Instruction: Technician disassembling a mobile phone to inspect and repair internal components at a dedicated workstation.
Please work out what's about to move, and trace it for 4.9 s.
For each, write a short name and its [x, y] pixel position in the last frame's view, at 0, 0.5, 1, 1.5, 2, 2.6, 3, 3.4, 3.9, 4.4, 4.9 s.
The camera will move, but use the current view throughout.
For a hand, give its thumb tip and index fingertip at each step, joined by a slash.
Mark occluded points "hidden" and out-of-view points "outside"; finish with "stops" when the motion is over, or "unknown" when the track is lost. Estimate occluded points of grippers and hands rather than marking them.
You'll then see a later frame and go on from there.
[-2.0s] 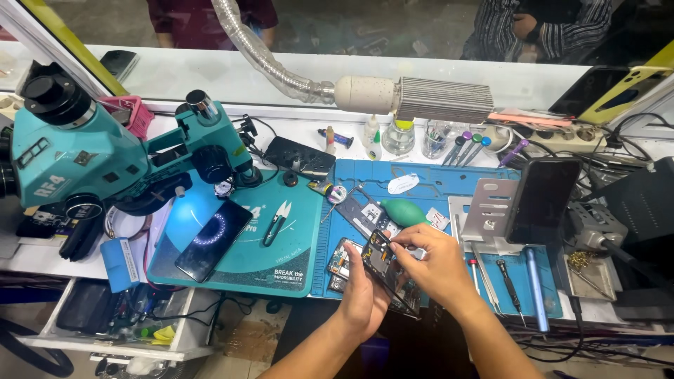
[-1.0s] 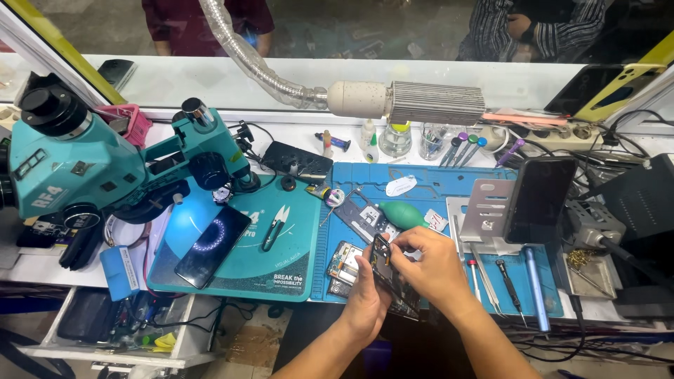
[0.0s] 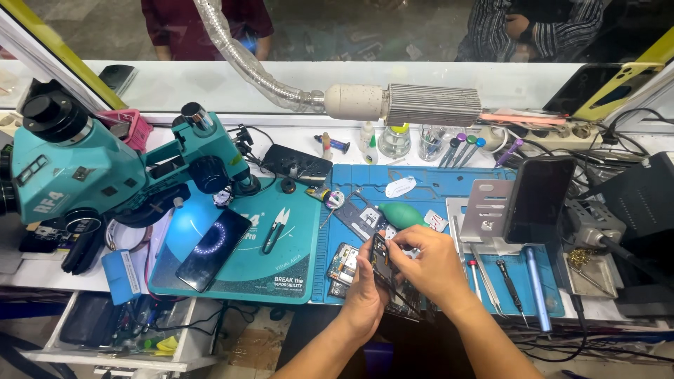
black phone mid-frame: [392, 276] [388, 274] [387, 274] [387, 285] [432, 261] [480, 284] [481, 282] [486, 280] [452, 245] [414, 241] [407, 244]
phone body with exposed circuit board: [347, 267] [347, 267] [347, 267] [347, 267] [347, 267] [387, 286] [392, 284] [392, 256] [389, 250] [380, 251] [377, 257]
left hand: [356, 257]/[383, 230] [346, 252]/[381, 230] [347, 249]/[383, 231] [327, 241]/[379, 230] [355, 309]/[356, 318] [371, 298]/[380, 263] [378, 302]/[378, 263] [390, 281]/[371, 236] [392, 254]/[388, 231] [380, 255]/[376, 232] [380, 259]/[375, 231]
right hand: [389, 244]/[389, 255] [393, 243]/[388, 251] [392, 246]/[387, 250] [431, 279]/[407, 288] [475, 272]/[450, 291] [518, 303]/[481, 299] [519, 303]/[474, 298] [524, 303]/[478, 293] [447, 287]/[474, 260] [414, 280]/[437, 250] [409, 280]/[428, 252]

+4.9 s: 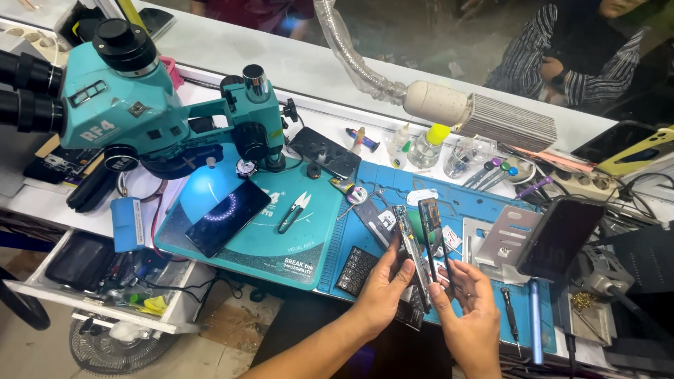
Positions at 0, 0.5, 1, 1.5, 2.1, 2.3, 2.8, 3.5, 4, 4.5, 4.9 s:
black phone mid-frame: [436, 252] [443, 249] [458, 252] [446, 255] [437, 254] [437, 255] [436, 259] [436, 269] [434, 275] [410, 262] [406, 269]
phone body with exposed circuit board: [413, 258] [423, 256] [435, 259] [436, 250] [436, 250] [436, 250] [436, 254] [430, 264] [427, 268] [405, 255] [405, 260]
left hand: [411, 260]/[402, 233] [417, 267]/[411, 235] [418, 272]/[426, 240] [426, 274]/[423, 237] [425, 270]/[424, 232] [428, 272]/[426, 231] [431, 273]/[430, 238] [423, 269]/[428, 277] [418, 271]/[430, 268] [370, 276]/[398, 265] [360, 287]/[378, 276]
right hand: [433, 287]/[454, 264] [441, 293]/[461, 268] [455, 294]/[475, 271] [441, 296]/[466, 270] [428, 299]/[458, 267] [428, 299]/[459, 267] [421, 303]/[465, 266] [423, 306]/[473, 262] [433, 305]/[471, 257] [431, 253]/[420, 250] [421, 270]/[413, 260]

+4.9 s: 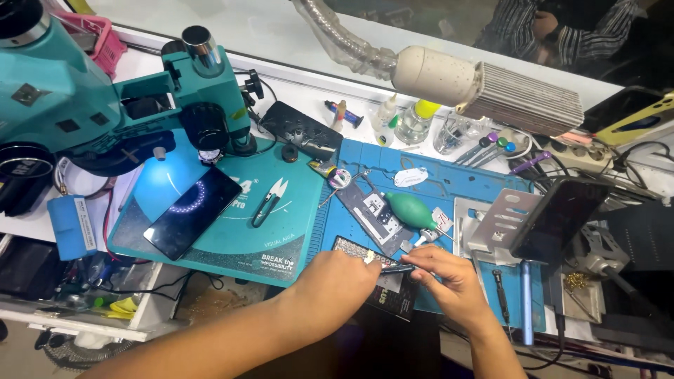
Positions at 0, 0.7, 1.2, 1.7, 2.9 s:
left hand: [345, 290]/[363, 277] [350, 284]/[361, 279] [381, 275]/[380, 271] [383, 277]/[384, 272] [386, 260]/[390, 251]
right hand: [411, 272]/[402, 261] [412, 269]/[405, 267] [414, 273]/[405, 268] [414, 279]/[403, 273] [448, 256]/[434, 257]

